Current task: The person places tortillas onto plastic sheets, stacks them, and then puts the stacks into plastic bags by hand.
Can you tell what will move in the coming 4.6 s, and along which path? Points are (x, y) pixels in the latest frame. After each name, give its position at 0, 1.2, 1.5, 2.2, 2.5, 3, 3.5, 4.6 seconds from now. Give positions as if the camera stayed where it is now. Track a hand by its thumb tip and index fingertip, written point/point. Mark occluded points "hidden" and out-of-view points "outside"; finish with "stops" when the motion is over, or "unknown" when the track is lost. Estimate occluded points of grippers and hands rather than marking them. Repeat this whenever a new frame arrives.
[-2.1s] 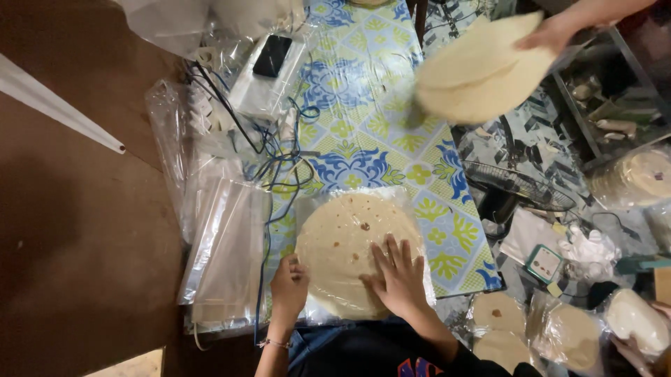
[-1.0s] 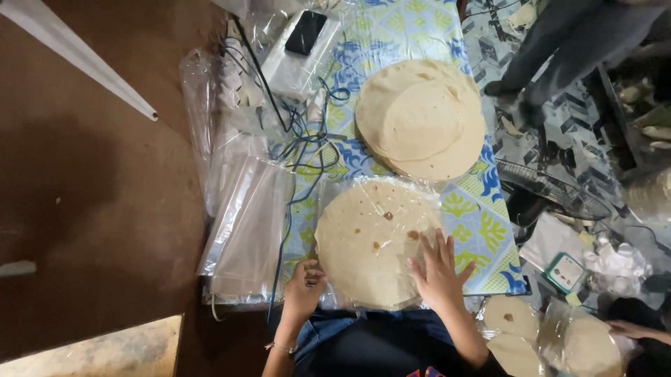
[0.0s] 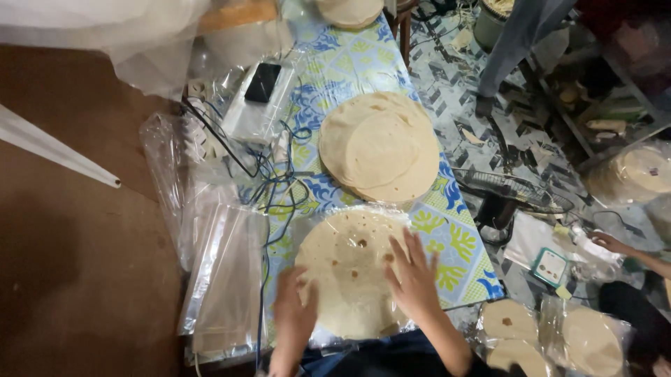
bunch of small tortillas: (377, 141) (377, 141) (367, 139) (363, 79) (372, 83) (372, 83) (376, 86) (345, 51)
right hand: (385, 267)/(392, 240) (385, 197)/(392, 176) (358, 184)/(359, 159) (379, 96)/(380, 87) (400, 133)/(392, 127) (415, 168)/(433, 148) (409, 172)/(433, 157) (415, 173)/(444, 162)

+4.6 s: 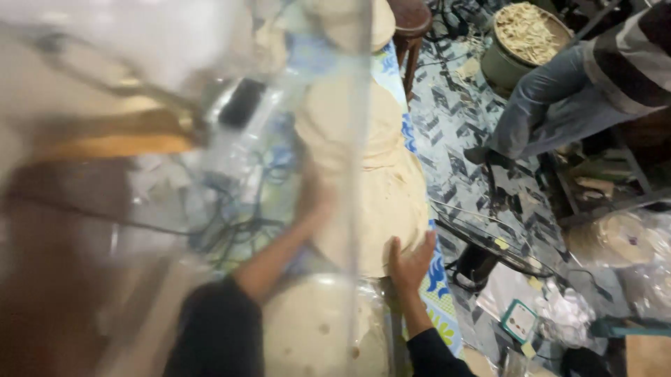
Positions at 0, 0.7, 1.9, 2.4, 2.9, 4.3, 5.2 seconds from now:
large round tortilla: (369, 218) (371, 205) (371, 177) (405, 346) (364, 372) (319, 373) (319, 373)
clear plastic sheet: hidden hidden hidden hidden hidden (172, 328) (162, 297)
left hand: (343, 190)/(326, 164) (342, 195)/(309, 175) (324, 183)/(317, 177) (382, 371)/(383, 355) outside/(245, 354) (208, 317)/(188, 307) (211, 301)/(199, 295)
right hand: (398, 238)/(431, 231) (413, 198)/(411, 194) (413, 186)/(423, 173) (428, 329)/(420, 297) (454, 354)/(453, 316) (401, 334)/(419, 322) (396, 339)/(407, 322)

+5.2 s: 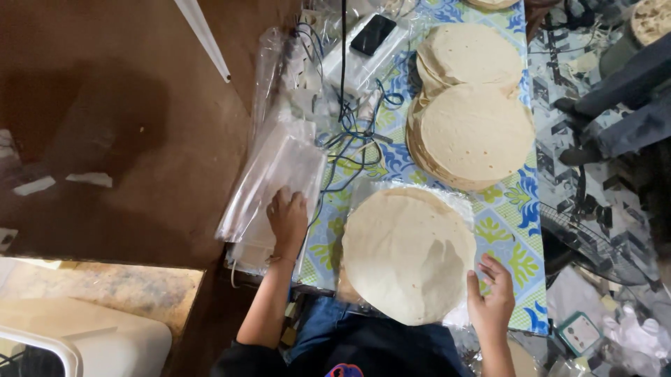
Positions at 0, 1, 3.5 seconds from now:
clear plastic sheet: (275, 183) (280, 155) (290, 261)
left hand: (308, 202)/(300, 193) (245, 147)/(246, 136) unknown
right hand: (471, 273)/(486, 260) (456, 267)/(470, 253) (284, 141)/(280, 126)

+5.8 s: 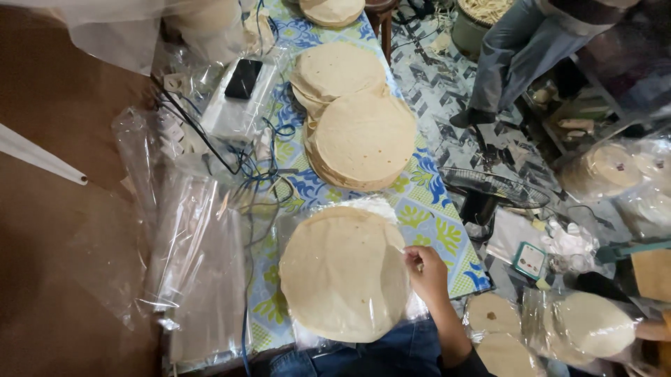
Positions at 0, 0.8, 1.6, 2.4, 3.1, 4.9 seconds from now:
large round tortilla: (364, 137) (364, 137) (364, 137) (364, 137) (367, 131) (433, 341)
right hand: (406, 257)/(410, 248) (410, 246)/(412, 245) (417, 256)/(421, 252) (356, 245)/(362, 218) (367, 174)/(367, 161) unknown

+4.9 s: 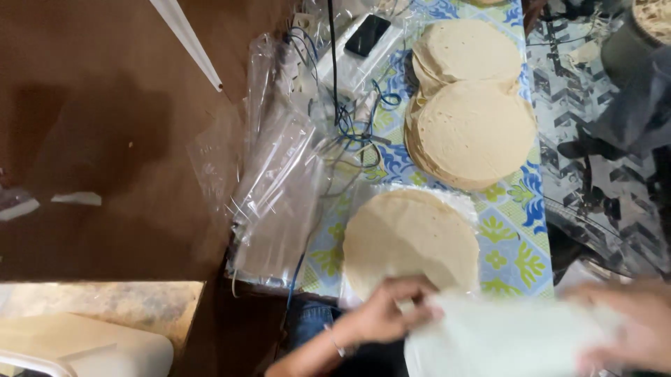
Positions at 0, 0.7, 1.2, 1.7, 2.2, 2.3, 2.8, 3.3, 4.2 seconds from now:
large round tortilla: (508, 337) (410, 253) (412, 250) stops
clear plastic sheet: (217, 168) (217, 168) (217, 168) (244, 185) (344, 241) (358, 245) (402, 251) (407, 252) (409, 248)
left hand: (434, 314)/(435, 293) (364, 288)/(369, 283) (362, 290)/(366, 283) (277, 192)/(278, 188) (334, 224)/(335, 220) (367, 256)/(375, 254) (373, 263)/(369, 242) (383, 274)/(365, 239) (323, 263)/(322, 258)

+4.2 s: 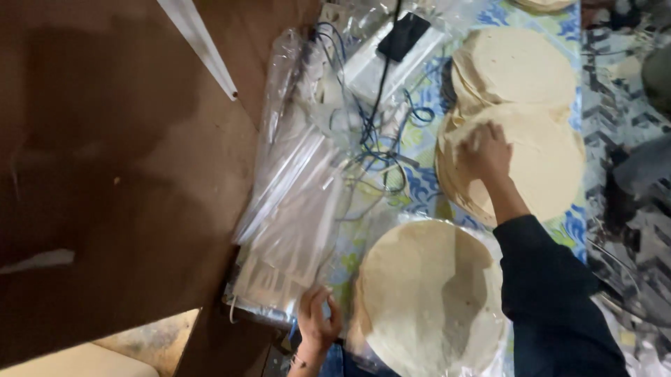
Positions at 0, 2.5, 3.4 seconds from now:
large round tortilla: (516, 165) outside outside
left hand: (329, 296)/(328, 291) (357, 317)/(360, 311) outside
right hand: (458, 144)/(475, 126) outside outside

